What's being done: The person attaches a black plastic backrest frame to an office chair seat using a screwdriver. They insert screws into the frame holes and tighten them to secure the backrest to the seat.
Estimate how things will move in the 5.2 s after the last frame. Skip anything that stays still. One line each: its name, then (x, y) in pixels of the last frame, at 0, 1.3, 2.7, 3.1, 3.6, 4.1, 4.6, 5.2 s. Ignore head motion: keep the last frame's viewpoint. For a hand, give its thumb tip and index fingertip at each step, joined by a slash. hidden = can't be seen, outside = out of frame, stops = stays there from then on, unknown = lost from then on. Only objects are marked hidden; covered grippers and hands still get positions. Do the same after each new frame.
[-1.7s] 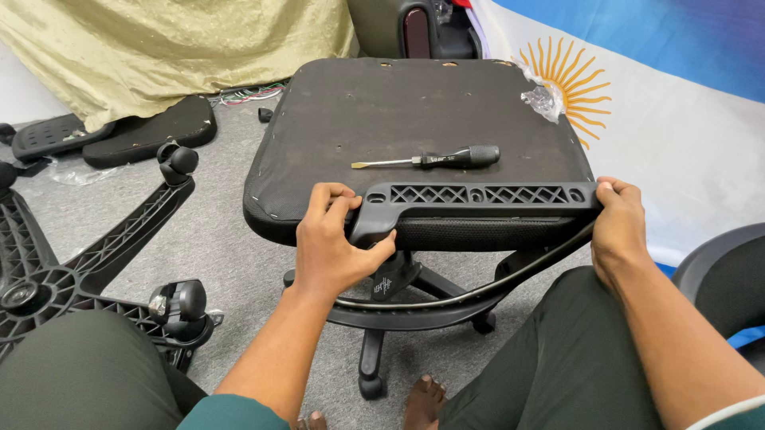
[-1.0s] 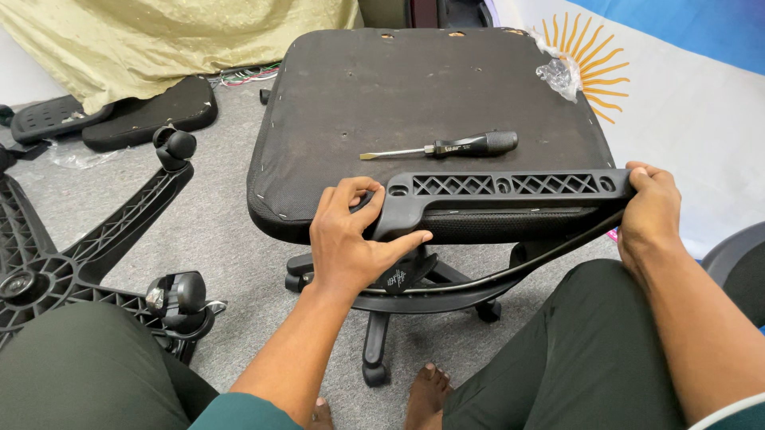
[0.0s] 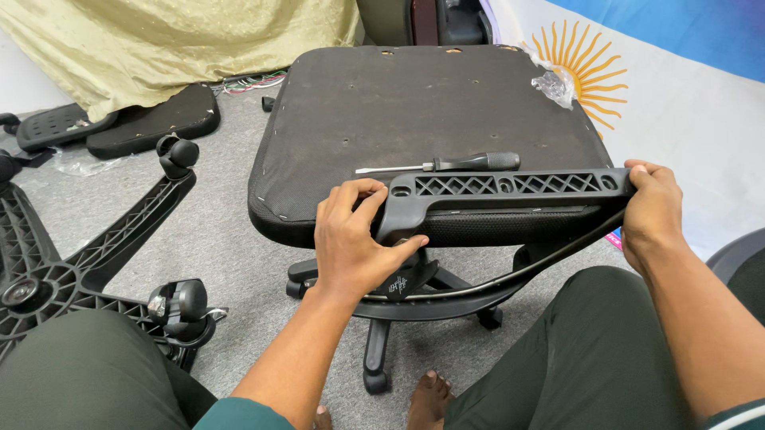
black plastic loop frame with lattice bar: (500, 195) (505, 195) (508, 198) (506, 196) (507, 197) (508, 199) (521, 197) (501, 203)
left hand: (419, 242)/(387, 196) (403, 253)/(402, 180) (409, 255)/(400, 185) (456, 231)/(414, 174) (477, 211)/(438, 179) (478, 216)/(442, 177) (528, 210)/(507, 181) (686, 283)/(677, 275)
right hand: (638, 169)/(627, 163) (628, 160)/(619, 165) (633, 165)/(628, 172) (628, 166)/(623, 169) (631, 162)/(619, 164) (627, 164)/(619, 164) (648, 177)/(654, 160) (755, 320)/outside

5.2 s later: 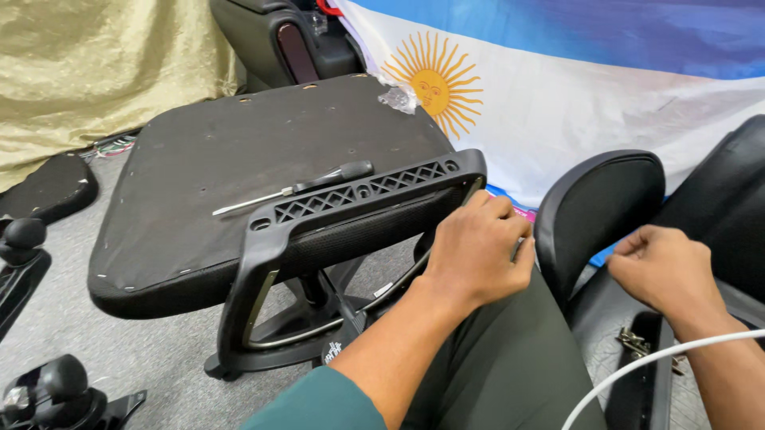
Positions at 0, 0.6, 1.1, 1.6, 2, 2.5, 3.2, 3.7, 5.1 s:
metal screw: hidden hidden hidden hidden (639, 348) (623, 338) (593, 222) (498, 175) (465, 177)
metal screw: hidden hidden hidden hidden (625, 346) (597, 298) (553, 219) (453, 163) (439, 171)
second black plastic loop frame: (665, 364) (683, 356) (715, 382) outside outside outside outside hidden hidden
left hand: (526, 242)/(521, 238) (597, 297)/(591, 296) (603, 345)/(615, 324) (591, 340)/(597, 326) (613, 345)/(599, 323) (620, 312)/(614, 310) (566, 227)/(551, 211) (455, 170)/(457, 158) (438, 179)/(440, 156)
right hand: (609, 258)/(625, 254) (664, 330)/(700, 298) (690, 350)/(684, 329) (667, 360)/(641, 344) (654, 352)/(636, 340) (621, 344)/(624, 334) (600, 229)/(597, 220) (504, 177)/(508, 170) (472, 177)/(476, 168)

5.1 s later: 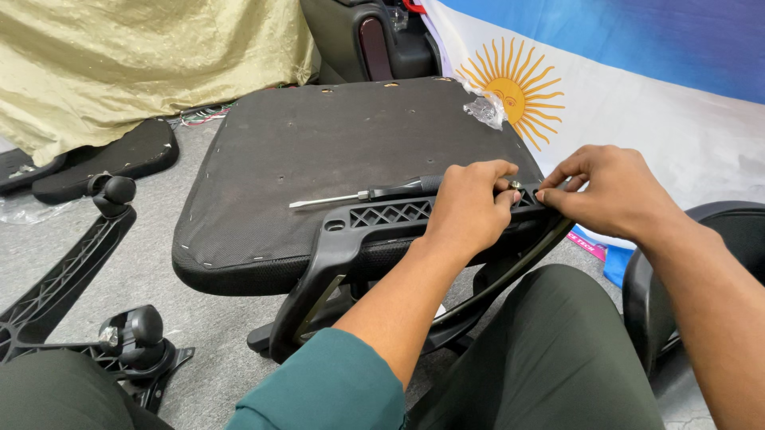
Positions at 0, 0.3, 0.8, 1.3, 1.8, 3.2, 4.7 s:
metal screw: (515, 186) (500, 186) (499, 189) (437, 205) (426, 213) stops
left hand: (510, 194)/(515, 170) (503, 188)/(499, 145) (456, 206)/(454, 174) (425, 223)/(430, 159) (427, 222)/(425, 157) (427, 225)/(434, 168) (614, 290)/(608, 271)
right hand: (545, 196)/(550, 186) (512, 184)/(515, 173) (513, 182)/(508, 180) (455, 200)/(452, 191) (454, 209)/(440, 203) (456, 198)/(459, 191) (666, 285)/(665, 276)

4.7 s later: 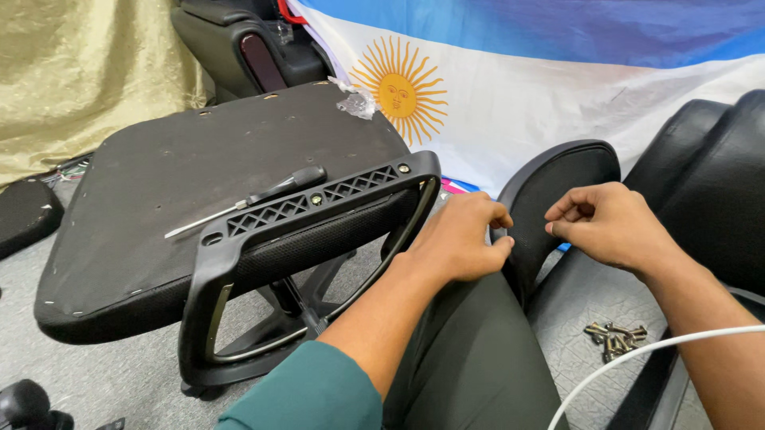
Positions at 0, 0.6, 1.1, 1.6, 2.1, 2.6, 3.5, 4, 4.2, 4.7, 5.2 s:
black-handled screwdriver: (253, 199) (253, 199) (253, 199) (253, 199) (253, 199) (253, 199) (253, 199) (253, 199) (253, 199) (253, 199) (286, 177)
metal screw: hidden (590, 334) (587, 326) (557, 266) (520, 192) (394, 179) (260, 221) (259, 228) (256, 231) (258, 228) (264, 232)
left hand: (508, 242)/(503, 227) (539, 285)/(537, 269) (536, 286)/(534, 272) (531, 264)/(533, 254) (478, 222)/(484, 212) (382, 213)/(382, 207) (239, 226)/(243, 217) (242, 229)/(245, 220) (239, 228)/(246, 220) (239, 229)/(243, 214) (256, 235)/(254, 231)
right hand: (555, 229)/(554, 222) (583, 331)/(582, 309) (588, 324)/(587, 317) (592, 266)/(592, 267) (524, 191)/(533, 181) (399, 182)/(402, 175) (267, 221)/(265, 210) (267, 227)/(265, 220) (267, 230)/(258, 223) (279, 210)/(276, 197) (322, 173)/(331, 154)

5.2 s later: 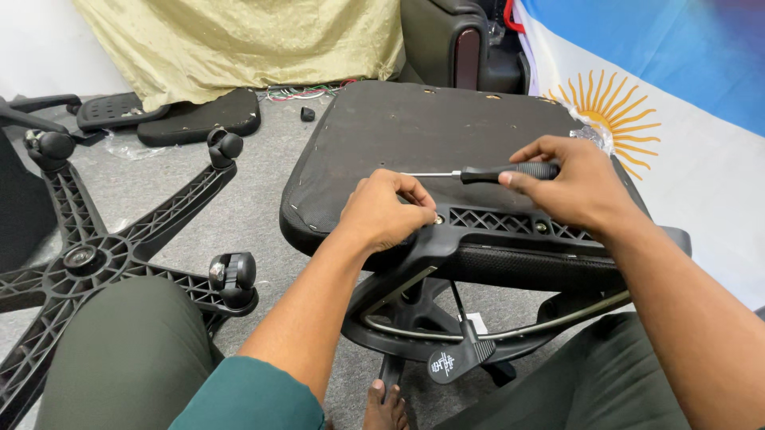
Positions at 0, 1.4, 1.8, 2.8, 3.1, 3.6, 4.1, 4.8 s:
black-handled screwdriver: (476, 174) (451, 153) (449, 145) (455, 139) (456, 147) (459, 145) (456, 144) (448, 149)
left hand: (430, 219)/(426, 214) (427, 230)/(433, 227) (432, 236)/(427, 228) (419, 232)/(422, 221) (418, 232)/(423, 224) (429, 232)/(427, 224) (449, 237)/(440, 210) (449, 227)/(456, 193)
right hand: (510, 183)/(522, 167) (439, 119)/(457, 72) (440, 109)/(449, 85) (447, 88)/(472, 70) (448, 101)/(471, 81) (451, 104)/(468, 85) (440, 97)/(469, 85) (434, 83)/(482, 92)

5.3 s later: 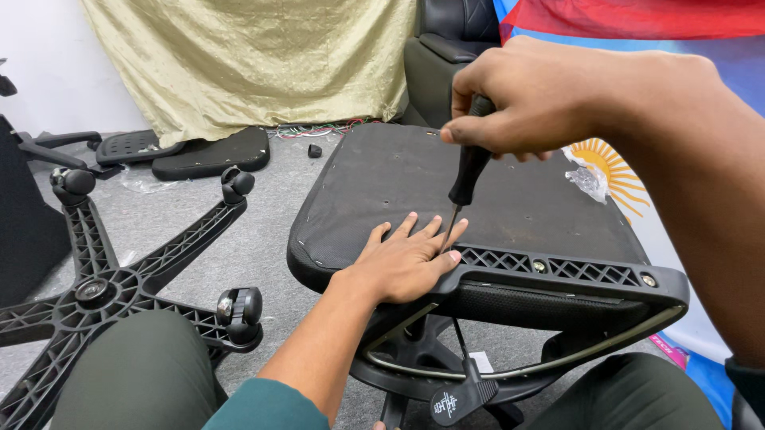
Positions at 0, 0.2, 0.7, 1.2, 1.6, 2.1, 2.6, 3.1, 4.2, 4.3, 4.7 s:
right hand: (457, 134)/(482, 137) (443, 147)/(451, 126) (447, 135)/(476, 128) (450, 127)/(490, 135) (452, 148)/(462, 126) (449, 143)/(473, 129) (475, 130)/(524, 140) (467, 161)/(474, 143) (446, 143)/(472, 132) (452, 141)/(473, 131) (477, 152)/(473, 131)

